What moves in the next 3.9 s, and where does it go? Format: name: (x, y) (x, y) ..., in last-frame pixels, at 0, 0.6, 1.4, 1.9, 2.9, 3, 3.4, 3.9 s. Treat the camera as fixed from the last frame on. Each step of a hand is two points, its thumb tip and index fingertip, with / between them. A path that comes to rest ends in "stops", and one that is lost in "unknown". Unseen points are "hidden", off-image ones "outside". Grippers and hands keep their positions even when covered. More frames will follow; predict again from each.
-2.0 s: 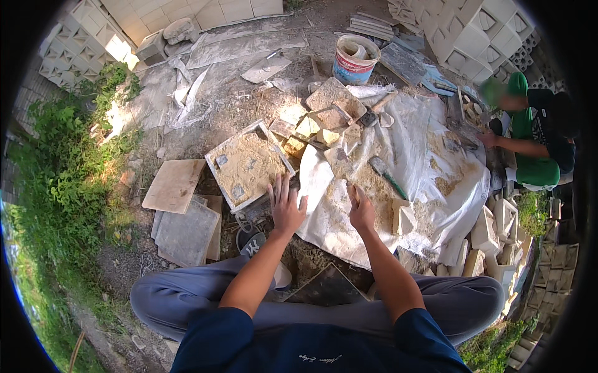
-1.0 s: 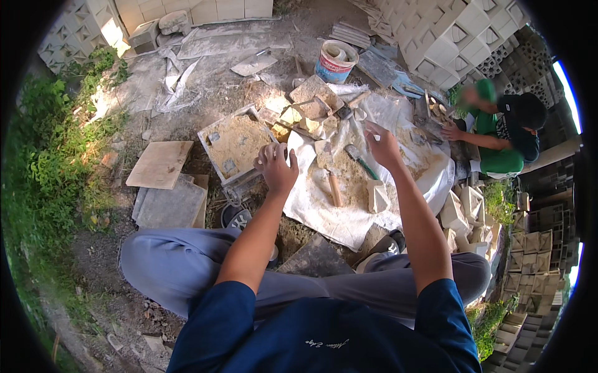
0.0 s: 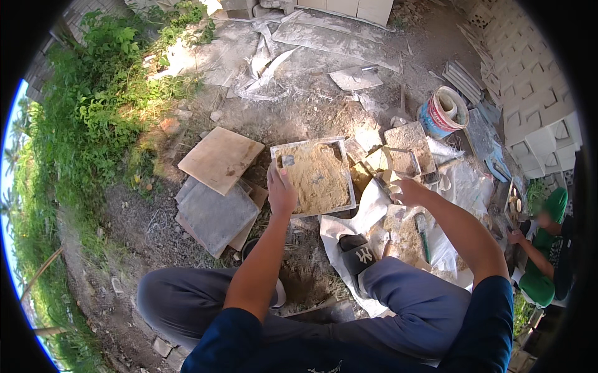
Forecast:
metal tamper bar with flat head: (377, 176) (376, 163) (322, 79) (264, 99) (263, 115) (268, 111) (261, 104) (263, 110)
left hand: (294, 167)/(286, 157) (280, 172)/(277, 170) (297, 171)/(284, 172) (300, 170)/(284, 171) (306, 170)/(285, 171) stops
right hand: (400, 199)/(402, 184) (394, 190)/(394, 180) (364, 60)/(356, 86) (274, 91)/(283, 101) (265, 111)/(287, 124) (266, 114)/(286, 126) (269, 99)/(282, 109) (263, 104)/(284, 118)

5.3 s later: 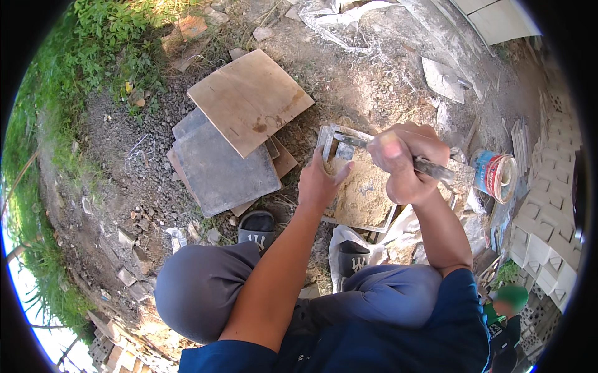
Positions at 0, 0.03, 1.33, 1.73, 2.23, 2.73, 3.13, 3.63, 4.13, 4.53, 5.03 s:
metal tamper bar with flat head: (392, 155) (396, 153) (455, 149) (426, 169) (402, 157) (396, 151) (398, 147) (419, 157) (427, 168) (417, 152) (412, 154)
left hand: (354, 164)/(324, 144) (355, 163)/(324, 145) (355, 165)/(323, 146) (356, 163)/(323, 146) (357, 165)/(324, 148) (354, 165)/(323, 148) (355, 162)/(324, 144) (356, 164)/(324, 145) (332, 152)/(324, 143) stops
right hand: (383, 135)/(392, 161) (385, 137)/(392, 162) (495, 124)/(466, 159) (499, 208)/(434, 165) (468, 208)/(407, 163) (455, 187)/(398, 157) (443, 162)/(399, 155) (429, 153)/(411, 154) (441, 146)/(425, 152) (435, 134)/(423, 144) (437, 137)/(422, 150)

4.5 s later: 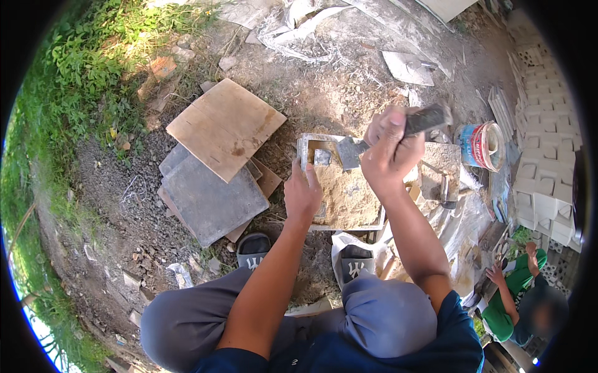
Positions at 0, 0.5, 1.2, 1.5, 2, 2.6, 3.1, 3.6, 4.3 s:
metal tamper bar with flat head: (385, 137) (383, 142) (386, 133) (391, 142) (388, 138) (370, 124) (422, 131) (408, 147) (401, 147)
right hand: (397, 115)/(390, 128) (402, 118)/(391, 135) (398, 105)/(394, 113) (391, 117)/(389, 119) (375, 113)/(378, 112) (372, 107)/(373, 109) (476, 127)/(421, 123) (433, 157)/(388, 144) (434, 157)/(385, 151)

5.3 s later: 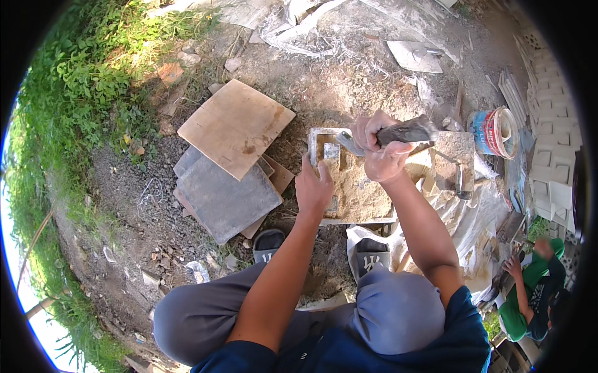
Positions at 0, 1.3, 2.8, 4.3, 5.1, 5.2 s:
metal tamper bar with flat head: (381, 138) (372, 144) (322, 150) (317, 139) (318, 176) (318, 177)
left hand: (321, 163)/(308, 154) (304, 163)/(310, 160) (302, 167)/(309, 156) stops
right hand: (404, 141)/(367, 141) (434, 140)/(390, 150) (367, 97)/(354, 139) (366, 81)/(348, 128) (398, 174)/(370, 187) (390, 177)/(370, 191)

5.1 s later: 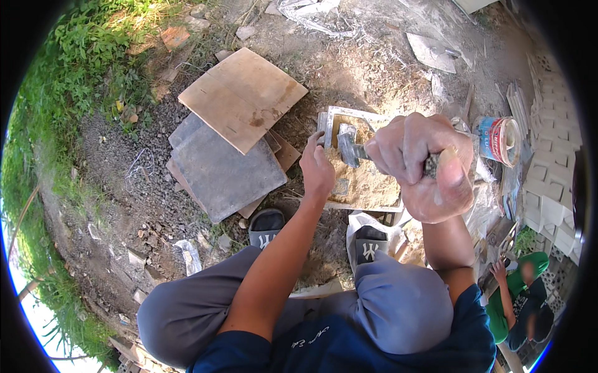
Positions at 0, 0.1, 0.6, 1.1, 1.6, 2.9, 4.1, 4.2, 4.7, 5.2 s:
metal tamper bar with flat head: (383, 155) (383, 156) (399, 156) (402, 139) (405, 162) (387, 161) (414, 151) (412, 140) (432, 157) (445, 135)
left hand: (319, 148)/(324, 134) (319, 148)/(323, 133) (319, 147)/(323, 132) (319, 148)/(322, 133) (321, 147)/(322, 133) (321, 146)/(323, 131) (324, 142)/(324, 131) (323, 138)/(319, 134) (327, 137)/(324, 144) (325, 142)/(322, 149)
right hand: (484, 168)/(428, 175) (478, 169)/(426, 179) (491, 155)/(446, 169) (474, 123)/(444, 155) (460, 174)/(444, 187) (407, 143)/(408, 175) (465, 158)/(442, 172) (466, 108)/(429, 138) (472, 135)/(455, 172) (481, 132)/(462, 167)

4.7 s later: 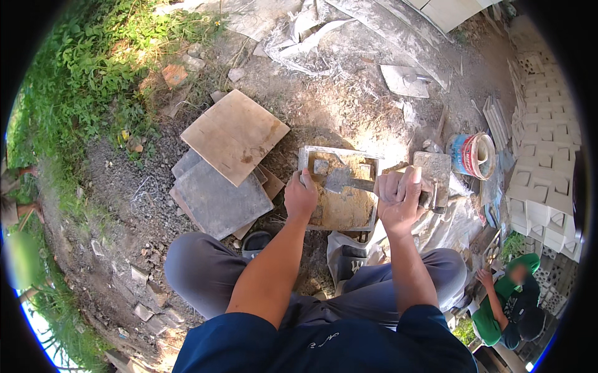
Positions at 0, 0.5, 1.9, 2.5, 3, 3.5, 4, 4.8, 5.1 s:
metal tamper bar with flat head: (376, 187) (380, 172) (361, 159) (367, 169) (369, 154) (356, 147) (340, 147) (334, 149) (331, 152)
right hand: (410, 167)/(398, 197) (409, 167)/(399, 195) (373, 146)/(368, 166) (377, 153)/(374, 178) (375, 130)/(373, 158) (433, 165)/(376, 152) (395, 157)/(358, 162) (373, 148)/(351, 162) (375, 145)/(348, 161)

